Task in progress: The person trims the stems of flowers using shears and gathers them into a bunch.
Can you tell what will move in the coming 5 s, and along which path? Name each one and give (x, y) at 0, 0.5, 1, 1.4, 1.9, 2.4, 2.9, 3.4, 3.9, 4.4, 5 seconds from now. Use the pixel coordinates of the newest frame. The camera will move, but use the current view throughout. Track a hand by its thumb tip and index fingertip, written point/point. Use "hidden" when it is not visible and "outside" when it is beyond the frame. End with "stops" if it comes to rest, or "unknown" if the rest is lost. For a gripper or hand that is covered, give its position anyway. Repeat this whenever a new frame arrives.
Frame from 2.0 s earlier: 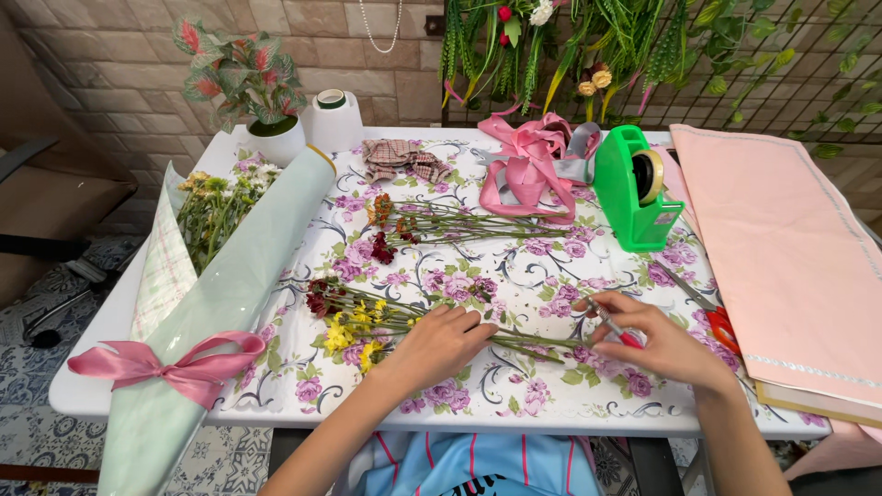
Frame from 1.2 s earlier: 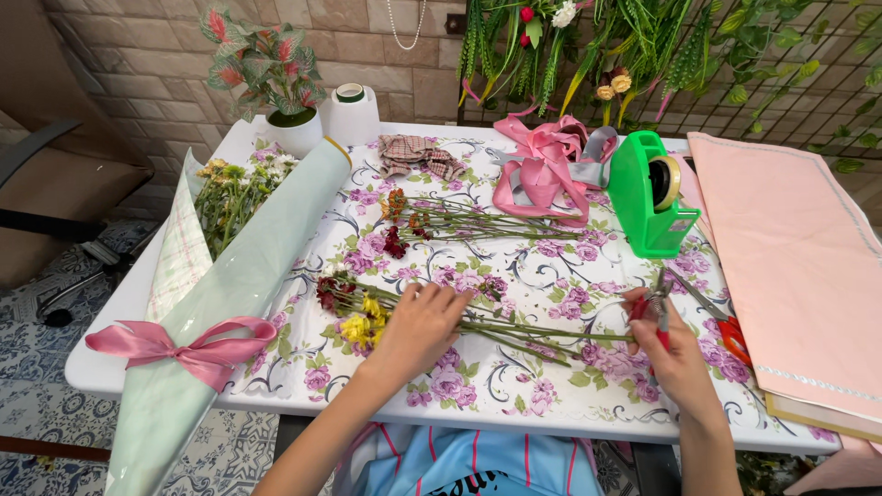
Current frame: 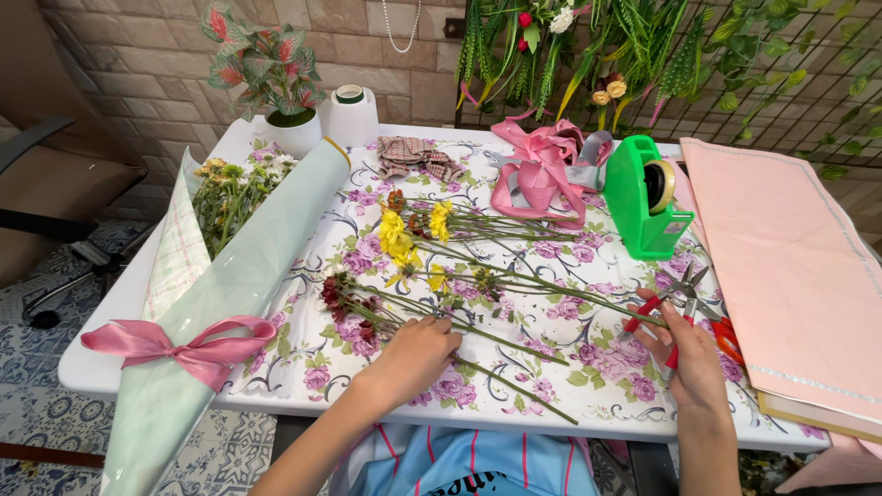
red-handled shears: (679, 298) (615, 291) (628, 288) (577, 306) (574, 303) (570, 307) (571, 307) (571, 309) (569, 313) (566, 308) (556, 305)
yellow flower stem: (493, 273) (429, 302) (423, 271) (406, 268) (402, 269) (402, 269) (401, 269) (401, 269) (399, 271) (405, 271) (411, 274)
dark red flower stem: (444, 354) (458, 339) stops
left hand: (442, 353)/(447, 352) (528, 338)/(522, 292) (475, 270)/(487, 269) (454, 261)/(464, 260) (451, 260)/(460, 260) (455, 261)/(462, 260) (454, 262)/(462, 263) (455, 261)/(462, 262) (453, 262)/(462, 263) (452, 260)/(461, 259) (462, 266)/(470, 266)
right hand: (665, 305)/(667, 344) (610, 292)/(614, 340) (615, 297)/(594, 305) (559, 326)/(552, 327) (565, 322)/(546, 328) (556, 327)/(559, 336) (554, 329)/(564, 335) (563, 325)/(581, 337) (560, 323)/(579, 333) (542, 326)/(554, 312) (538, 316)/(550, 309)

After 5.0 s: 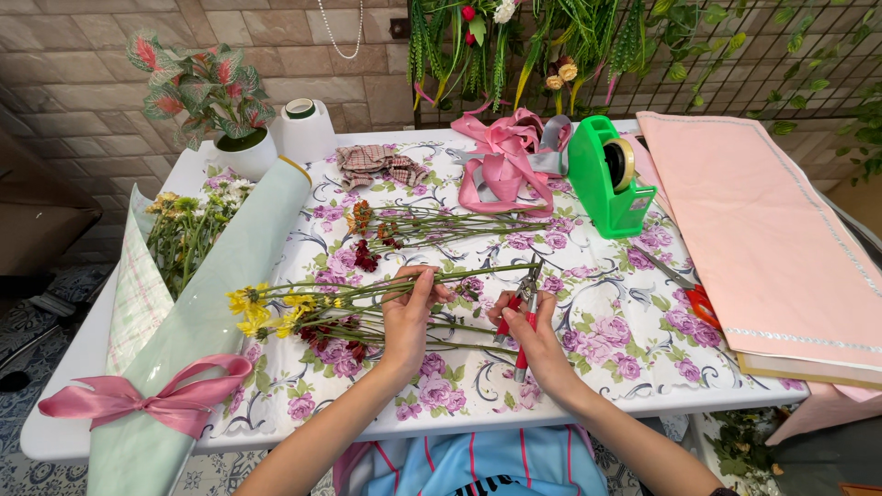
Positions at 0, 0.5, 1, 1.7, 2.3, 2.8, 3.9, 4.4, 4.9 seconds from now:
red-handled shears: (526, 299) (530, 296) (527, 297) (507, 298) (507, 284) (506, 285) (482, 265) (482, 264) (497, 255)
yellow flower stem: (378, 287) (378, 291) (373, 288) (363, 285) (393, 248) (394, 257) (413, 263) stops
left hand: (427, 272)/(436, 270) (432, 275)/(444, 273) (421, 271)/(432, 270) (442, 282)/(448, 279) (437, 280)/(437, 283) (410, 266)/(407, 261) (430, 272)/(430, 270) (430, 273)/(435, 269) (424, 270)/(430, 259)
right hand: (510, 313)/(522, 303) (518, 304)/(525, 300) (517, 307)/(522, 303) (500, 325)/(522, 304) (511, 288)/(505, 305) (513, 289)/(508, 308) (487, 282)/(471, 269) (492, 287)/(480, 277) (487, 278)/(499, 263)

